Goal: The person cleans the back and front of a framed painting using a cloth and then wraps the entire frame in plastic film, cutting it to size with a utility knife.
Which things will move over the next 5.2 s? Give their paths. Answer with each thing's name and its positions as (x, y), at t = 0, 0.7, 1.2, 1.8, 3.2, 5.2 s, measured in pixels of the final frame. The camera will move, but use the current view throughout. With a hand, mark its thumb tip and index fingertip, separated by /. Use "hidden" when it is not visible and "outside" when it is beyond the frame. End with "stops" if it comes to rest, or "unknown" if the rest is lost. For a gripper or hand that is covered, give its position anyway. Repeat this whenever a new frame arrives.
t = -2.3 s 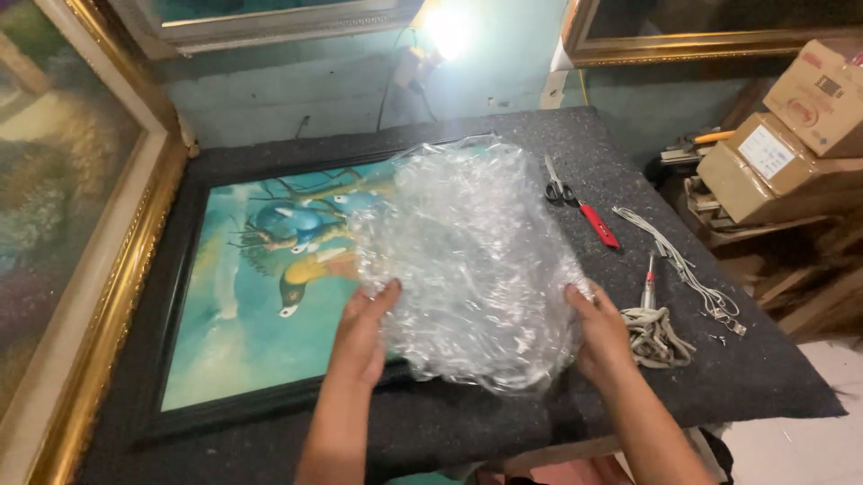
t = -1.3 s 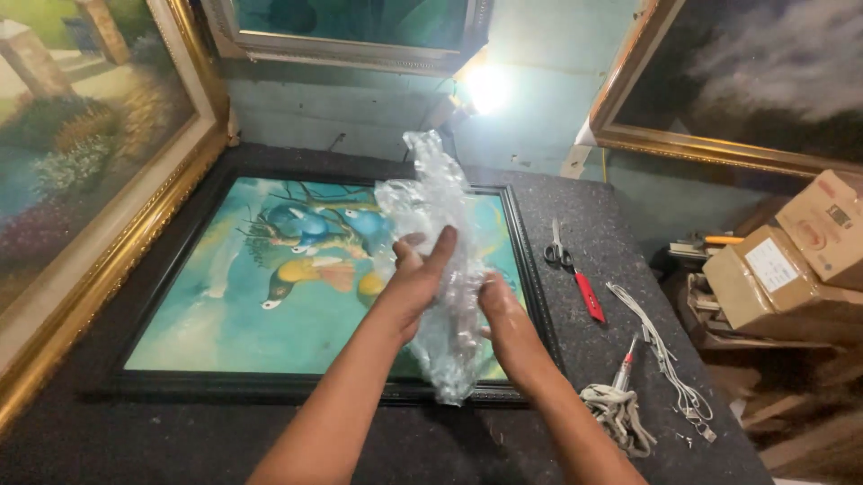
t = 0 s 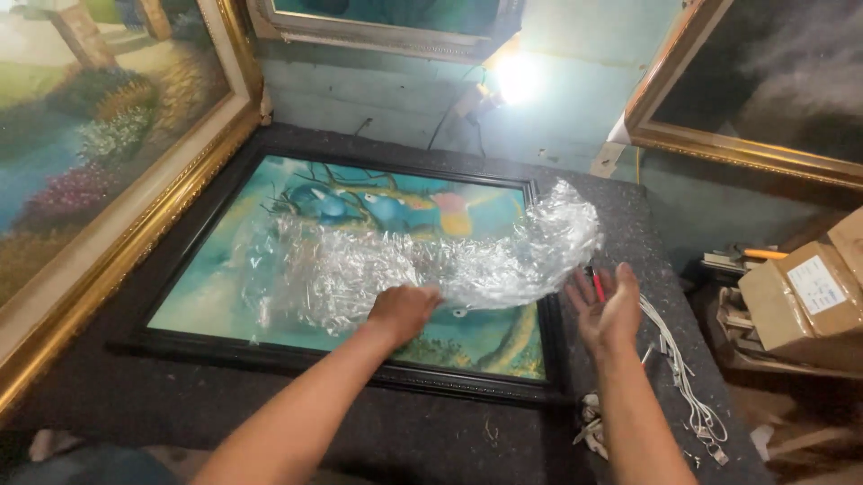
clear plastic film sheet: (418, 267) (469, 281) (432, 309) (439, 261) (458, 104) (399, 226)
left hand: (441, 301)/(433, 306) (312, 176)/(329, 189) (409, 239)/(377, 215) (194, 156)/(208, 156) (309, 3)/outside outside
right hand: (624, 262)/(621, 267) (585, 264)/(584, 269) (551, 268)/(542, 273) (657, 254)/(655, 251) (484, 174)/(553, 50) (766, 267)/(763, 214)

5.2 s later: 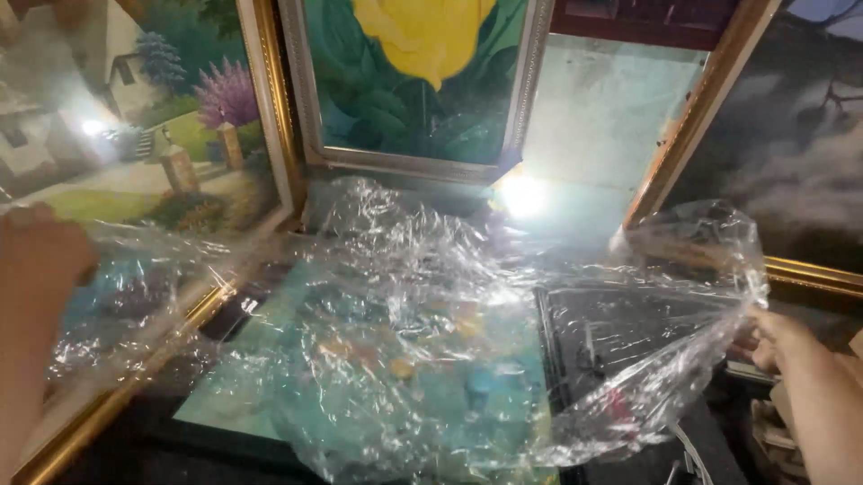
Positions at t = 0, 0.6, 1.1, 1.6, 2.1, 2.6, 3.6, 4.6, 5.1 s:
clear plastic film sheet: (411, 323) (402, 401) (395, 363) (394, 356) (425, 349) (444, 406) (438, 403) (467, 366) (449, 322)
left hand: (83, 260)/(62, 232) (328, 365)/(335, 320) (249, 252)/(233, 190) (246, 270)/(242, 269) (150, 309)/(148, 283) (320, 297)/(311, 262) (193, 321)/(182, 316) (355, 246)/(344, 238) (305, 209)/(291, 215)
right hand: (768, 373)/(753, 320) (550, 387)/(541, 360) (554, 365)/(555, 329) (602, 353)/(592, 344) (854, 337)/(844, 357) (862, 449)/(841, 422) (769, 457)/(794, 448) (670, 330)/(678, 336) (671, 341)/(653, 327)

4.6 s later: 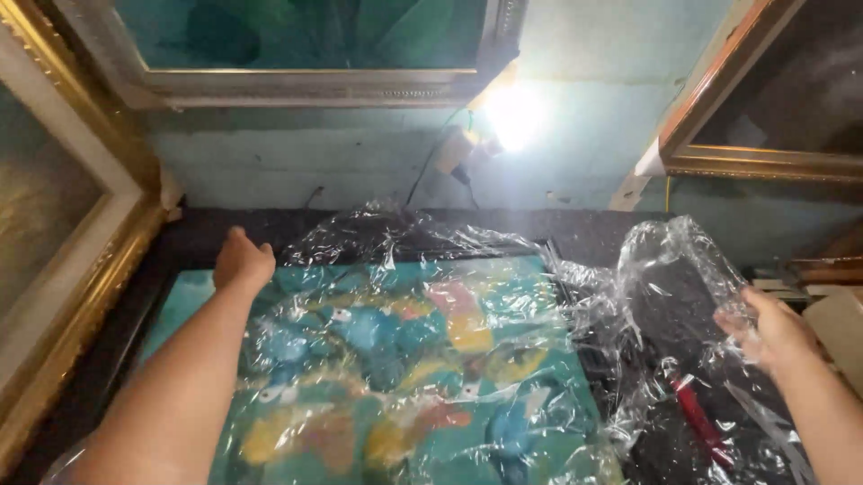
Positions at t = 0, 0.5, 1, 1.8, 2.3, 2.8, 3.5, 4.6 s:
clear plastic film sheet: (465, 364) (438, 330) (391, 335) outside outside outside outside (363, 382)
left hand: (264, 245)/(241, 234) (158, 190)/(138, 204) (134, 250)/(101, 238) outside outside outside outside (200, 262)/(212, 258)
right hand: (745, 291)/(748, 293) (728, 293)/(698, 274) (668, 282)/(650, 265) outside outside outside outside (388, 235)/(385, 234)

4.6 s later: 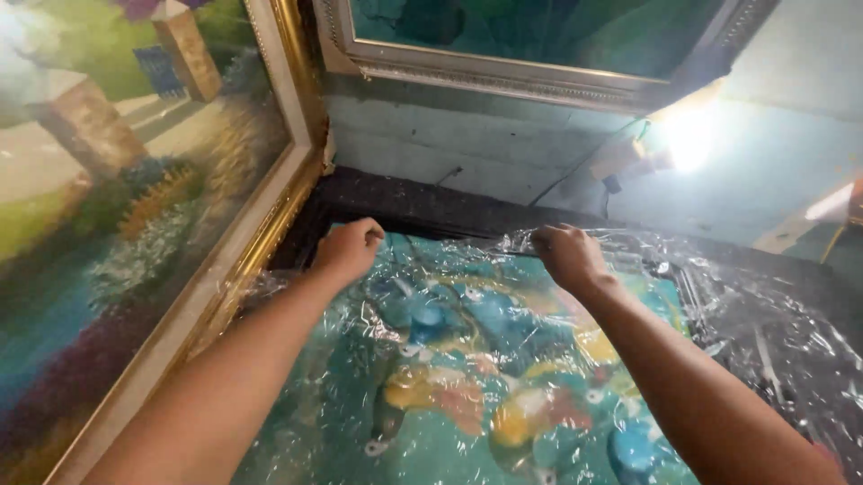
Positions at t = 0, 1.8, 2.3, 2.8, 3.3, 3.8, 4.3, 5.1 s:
clear plastic film sheet: (499, 384) (460, 308) (492, 397) (517, 471) outside (540, 468) (533, 473) outside
left hand: (375, 240)/(381, 237) (330, 243)/(316, 224) (231, 452)/(199, 424) (244, 444)/(222, 440) (216, 412)/(207, 405) (163, 380)/(161, 379) (268, 403)/(255, 368) outside
right hand: (541, 247)/(536, 245) (552, 266)/(548, 247) unknown

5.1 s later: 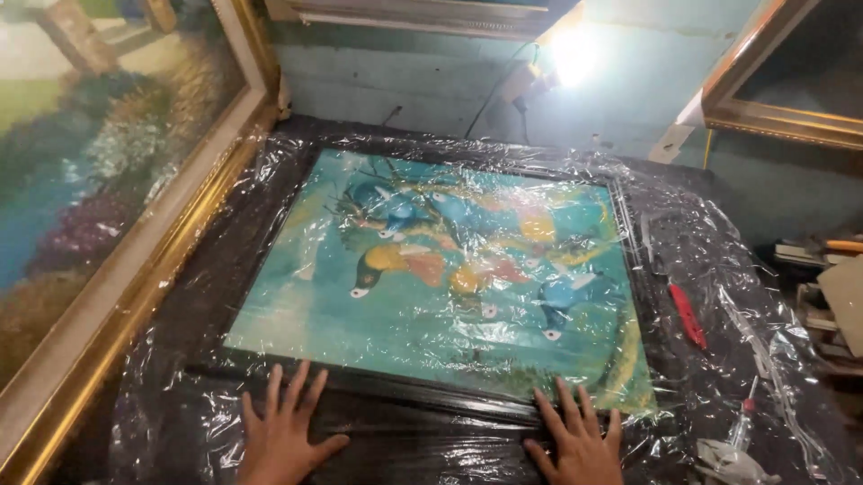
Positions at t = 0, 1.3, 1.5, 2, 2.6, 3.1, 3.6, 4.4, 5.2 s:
clear plastic film sheet: (452, 323) (443, 379) (441, 389) (463, 385) (494, 402) (482, 431) (440, 404) (409, 405) (446, 385)
left hand: (351, 430)/(326, 366) outside/(95, 481) outside outside/(471, 465) outside/(478, 448) outside/(344, 471) outside/(69, 484) (71, 429)/(66, 432) (310, 465)/(275, 388)
right hand: (520, 438)/(535, 387) outside outside outside outside outside outside outside outside/(612, 473)

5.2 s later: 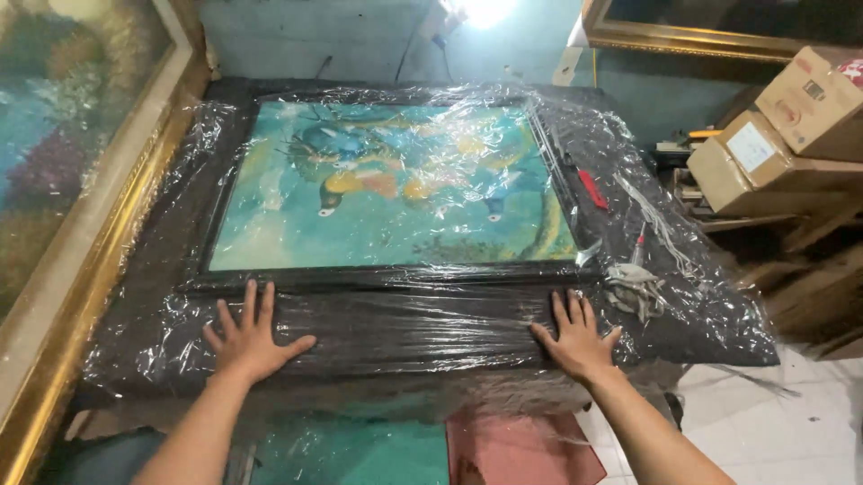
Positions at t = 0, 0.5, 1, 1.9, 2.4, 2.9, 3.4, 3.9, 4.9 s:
clear plastic film sheet: (418, 256) (429, 243) (429, 237) (395, 182) (371, 146) (343, 134) (339, 140) (346, 146) (341, 153)
left hand: (316, 339)/(272, 288) (350, 313)/(324, 272) (353, 313)/(321, 272) (221, 139)/(212, 121) (245, 87)/(243, 73) (257, 82)/(249, 87) (252, 85)/(235, 94) (241, 78)/(244, 87) (228, 63)/(224, 56)
right hand: (538, 323)/(552, 299) (534, 288)/(537, 260) (537, 277)/(537, 264) (397, 116)/(400, 123) (335, 86)/(339, 83) (318, 75)/(323, 80) (321, 76)/(335, 86) (334, 79)/(337, 84) (338, 79)/(337, 76)

